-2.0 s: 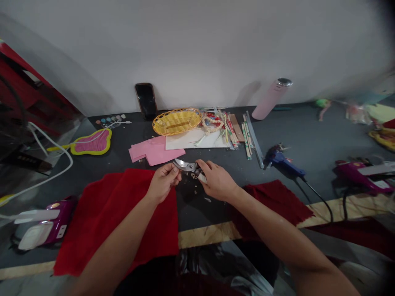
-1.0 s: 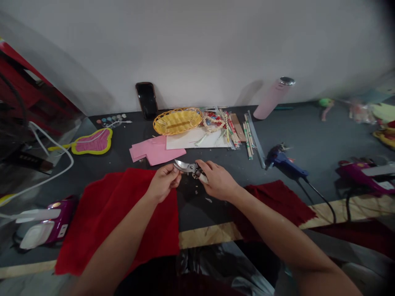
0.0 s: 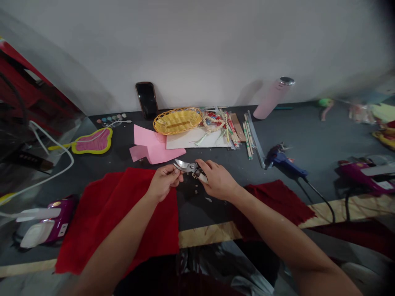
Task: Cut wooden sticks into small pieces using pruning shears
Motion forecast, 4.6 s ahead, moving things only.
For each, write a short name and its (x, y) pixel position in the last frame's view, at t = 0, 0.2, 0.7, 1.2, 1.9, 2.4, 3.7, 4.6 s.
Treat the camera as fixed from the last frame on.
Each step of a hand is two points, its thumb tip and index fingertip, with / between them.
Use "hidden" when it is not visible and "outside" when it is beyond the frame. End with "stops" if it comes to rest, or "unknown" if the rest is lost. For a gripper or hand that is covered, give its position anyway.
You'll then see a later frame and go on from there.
pruning shears: (194, 169) (195, 169) (204, 155) (212, 148) (209, 151) (210, 151) (216, 145) (196, 164)
short wooden stick: (180, 171) (180, 171) (179, 166) (169, 162) hidden hidden (182, 164) (179, 166)
left hand: (182, 170)/(182, 174) (182, 170)/(182, 175) (180, 167)/(181, 169) (177, 160)/(176, 163) (178, 142)/(179, 140) (173, 140)/(174, 140) (181, 163)/(183, 165) (182, 166)/(180, 168)
right hand: (201, 178)/(196, 162) (201, 178)/(197, 163) (208, 166)/(207, 150) (213, 159)/(215, 145) (211, 162)/(212, 148) (212, 161)/(212, 147) (216, 156)/(219, 152) (204, 175)/(200, 167)

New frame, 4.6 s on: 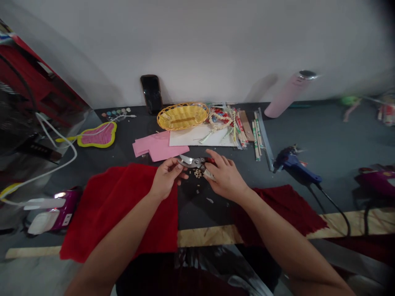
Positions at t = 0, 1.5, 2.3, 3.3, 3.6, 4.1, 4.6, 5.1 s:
short wooden stick: (181, 164) (184, 171) stops
left hand: (184, 164)/(182, 166) (186, 169)/(185, 172) (186, 170)/(185, 168) (185, 171)/(184, 173) (186, 172)/(185, 176) (186, 169)/(185, 168) (186, 171)/(185, 173) (184, 169)/(185, 171)
right hand: (206, 175)/(204, 166) (206, 176)/(200, 157) stops

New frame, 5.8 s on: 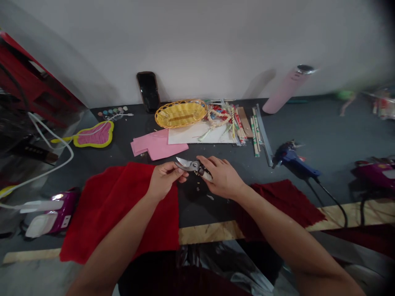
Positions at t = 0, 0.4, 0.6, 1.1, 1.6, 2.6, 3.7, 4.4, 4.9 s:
pruning shears: (196, 167) (196, 167) (196, 167) (197, 164) (195, 166) (212, 149) (198, 163) (196, 164) (197, 167)
short wooden stick: (185, 171) (184, 172) (184, 172) (185, 167) (182, 164) (178, 159) (178, 161) (182, 168) (185, 170)
left hand: (184, 169)/(184, 171) (186, 169)/(186, 173) (185, 170)/(185, 176) (185, 167)/(184, 168) (183, 167)/(184, 168) (182, 162)/(181, 159) (181, 163)/(181, 164) (183, 166)/(183, 169) (184, 169)/(184, 173)
right hand: (204, 176)/(198, 158) (205, 174)/(198, 155) (204, 175)/(198, 156) (204, 174)/(200, 158) (203, 178)/(197, 163) (213, 160)/(214, 155) (205, 175)/(204, 168) (202, 175)/(200, 169) (201, 175)/(200, 159)

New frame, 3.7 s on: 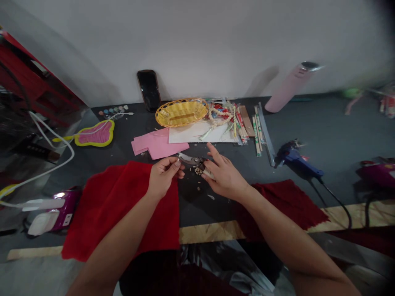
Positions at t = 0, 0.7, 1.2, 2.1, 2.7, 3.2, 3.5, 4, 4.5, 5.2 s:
pruning shears: (199, 162) (197, 164) (198, 166) (197, 166) (197, 165) (197, 167) (197, 167) (214, 149) (217, 148) (222, 149)
short wooden stick: (179, 160) (183, 167) (186, 169) (185, 170) (184, 170) (185, 169) (183, 171) (180, 160) stops
left hand: (182, 162)/(182, 163) (184, 166)/(184, 169) (185, 168)/(185, 172) (185, 168)/(185, 172) (185, 167)/(184, 170) (185, 168)/(185, 174) (185, 168)/(184, 174) (182, 162)/(184, 162) (183, 162)/(181, 163) (184, 164)/(184, 158)
right hand: (207, 174)/(205, 168) (203, 175)/(201, 168) (202, 175)/(201, 158) (202, 173)/(201, 155) (202, 173)/(201, 155) (203, 175)/(200, 160) (202, 174)/(200, 154) (215, 159)/(220, 141) (216, 158)/(224, 141) (203, 167)/(199, 164)

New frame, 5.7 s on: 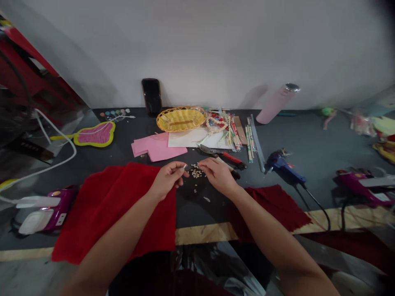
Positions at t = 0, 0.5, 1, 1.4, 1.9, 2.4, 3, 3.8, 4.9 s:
pruning shears: (218, 154) (218, 154) (218, 154) (218, 154) (218, 154) (218, 154) (218, 154) (219, 152) (197, 159)
short wooden stick: (184, 167) (191, 174) (190, 175) (190, 175) (190, 175) (191, 175) (191, 175) (189, 170) (174, 157)
left hand: (186, 169)/(187, 167) (193, 175)/(191, 177) (192, 178)/(191, 179) (192, 179)/(192, 178) (192, 179)/(192, 179) (191, 180)/(192, 179) (192, 178)/(192, 179) (189, 171)/(191, 171) (175, 160)/(175, 158)
right hand: (201, 167)/(196, 168) (196, 175)/(191, 168) (196, 176)/(191, 176) (197, 176)/(191, 176) (197, 176)/(192, 176) (197, 175)/(195, 175) (199, 174)/(195, 174) (220, 160)/(223, 160) (213, 175)/(202, 162)

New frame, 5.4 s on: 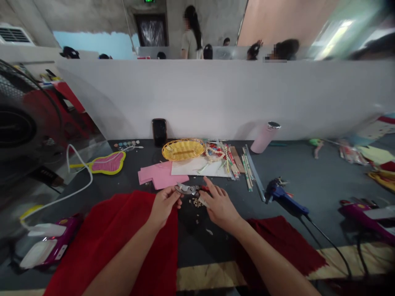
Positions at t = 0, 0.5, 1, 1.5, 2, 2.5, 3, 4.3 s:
short wooden stick: (179, 192) (181, 193) (183, 196) (182, 194) (183, 199) (183, 195) (183, 198) (183, 194)
left hand: (182, 192)/(183, 194) (183, 192)/(184, 194) (183, 194)/(185, 196) (183, 192)/(184, 196) (185, 198)/(183, 203) (184, 195)/(184, 198) (183, 195)/(183, 202) (185, 196)/(183, 195)

